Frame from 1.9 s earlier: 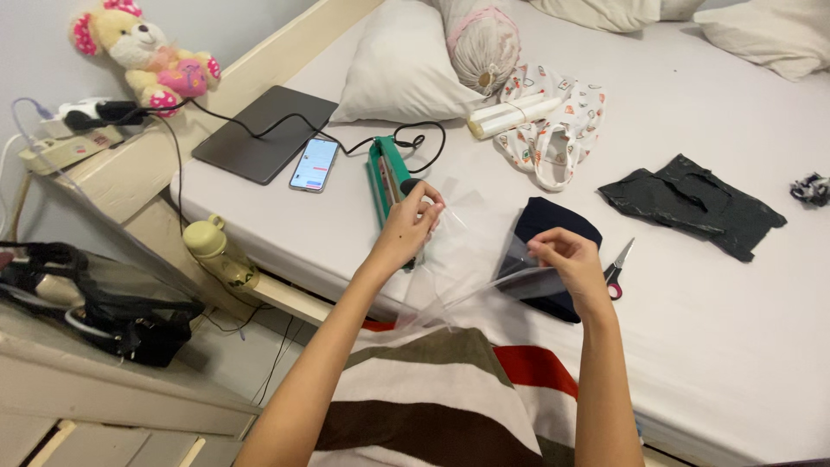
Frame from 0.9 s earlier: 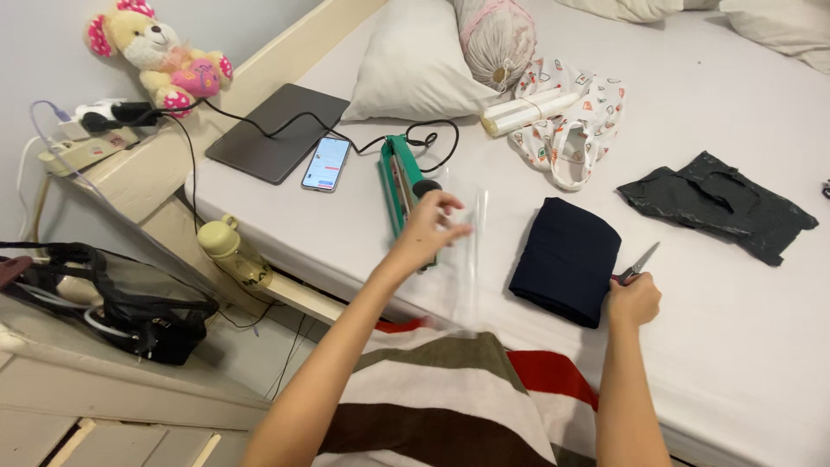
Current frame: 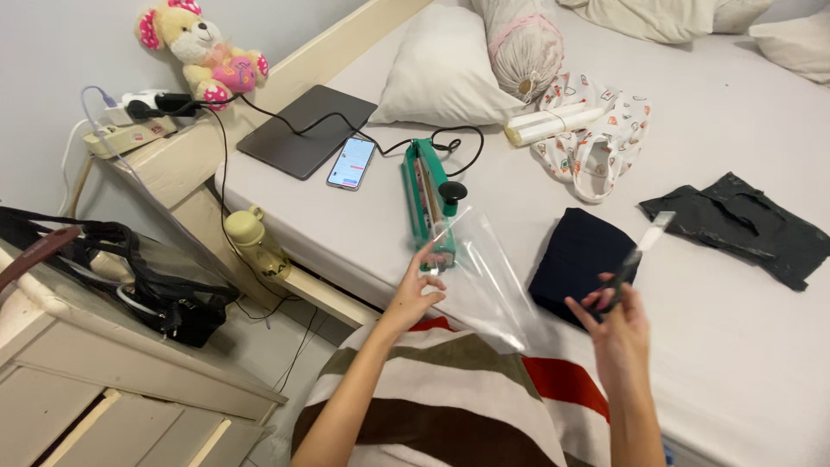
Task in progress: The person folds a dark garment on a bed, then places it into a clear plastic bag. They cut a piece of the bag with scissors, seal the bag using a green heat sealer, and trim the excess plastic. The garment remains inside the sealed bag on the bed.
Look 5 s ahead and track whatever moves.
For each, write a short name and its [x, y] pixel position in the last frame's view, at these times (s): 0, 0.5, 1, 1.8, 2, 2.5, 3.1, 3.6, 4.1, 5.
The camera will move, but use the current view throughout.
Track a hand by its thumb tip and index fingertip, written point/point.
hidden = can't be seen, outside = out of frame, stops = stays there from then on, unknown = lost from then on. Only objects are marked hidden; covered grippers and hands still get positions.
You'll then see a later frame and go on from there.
clear plastic bag: [485, 279] [473, 287] [470, 288] [474, 292] stops
scissors with black and red handles: [632, 262] [520, 300] [490, 340] [484, 361] [482, 358] [482, 354] [484, 352] [485, 355] [488, 358] [488, 350]
left hand: [444, 299]/[437, 243] [450, 318]/[431, 285] [447, 310]/[444, 287] [463, 322]/[454, 284] [462, 323]/[455, 284] [466, 319]/[454, 286] [469, 325]/[456, 285] [468, 327]/[458, 284] [468, 328]/[456, 281] [473, 336]/[456, 281]
right hand: [607, 292]/[601, 279] [513, 334]/[508, 314] [502, 366]/[485, 365] [491, 380]/[485, 386] [488, 381]/[484, 387] [486, 377]/[483, 385] [491, 376]/[486, 383] [490, 381]/[486, 385] [492, 388]/[492, 383] [490, 377]/[491, 378]

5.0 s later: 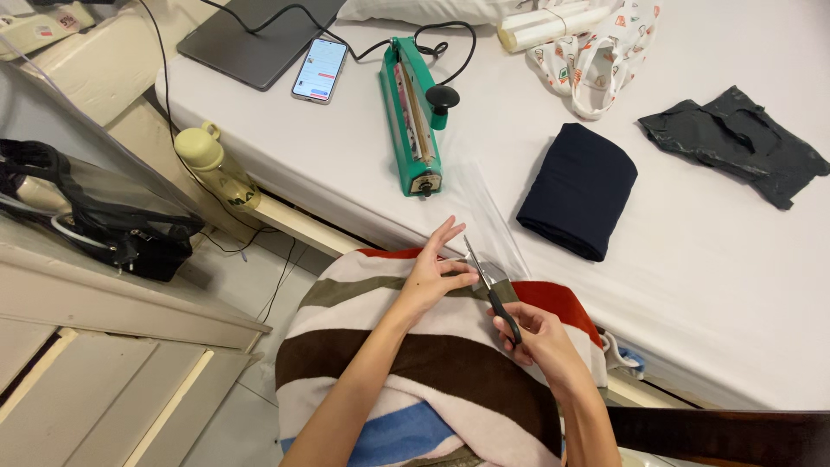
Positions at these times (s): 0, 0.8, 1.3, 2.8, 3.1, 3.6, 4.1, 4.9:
clear plastic bag: [481, 231] [485, 228] [486, 229] [487, 223] [488, 223] [476, 227] [473, 222] [472, 211]
scissors with black and red handles: [492, 292] [490, 286] [490, 279] [487, 263] [481, 244] [475, 240] [469, 244] [464, 240]
left hand: [476, 278]/[455, 219] [478, 285]/[459, 221] [480, 287]/[461, 223] [476, 290]/[452, 220] [474, 297]/[455, 224] [458, 258]/[458, 237] [442, 220]/[432, 219] [443, 219]/[431, 192]
right hand: [494, 319]/[492, 319] [493, 311]/[491, 310] [494, 304]/[491, 307] [493, 281]/[490, 291] [487, 257]/[484, 270] [482, 257]/[480, 262] [477, 263]/[473, 267] [471, 261]/[467, 264]

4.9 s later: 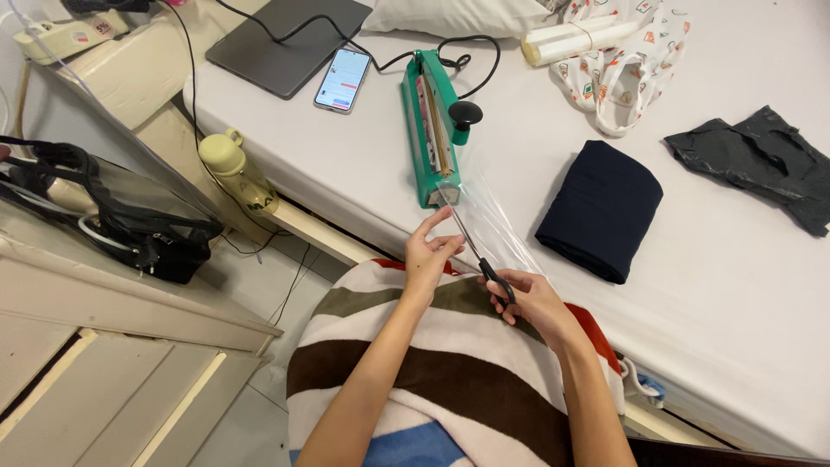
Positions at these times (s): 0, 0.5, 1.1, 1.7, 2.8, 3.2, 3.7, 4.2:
left hand: [460, 238]/[449, 209] [462, 241]/[449, 208] [464, 243]/[446, 207] [469, 246]/[448, 208] [461, 247]/[435, 204] [468, 251]/[442, 205] [472, 253]/[444, 206] [464, 250]/[436, 205]

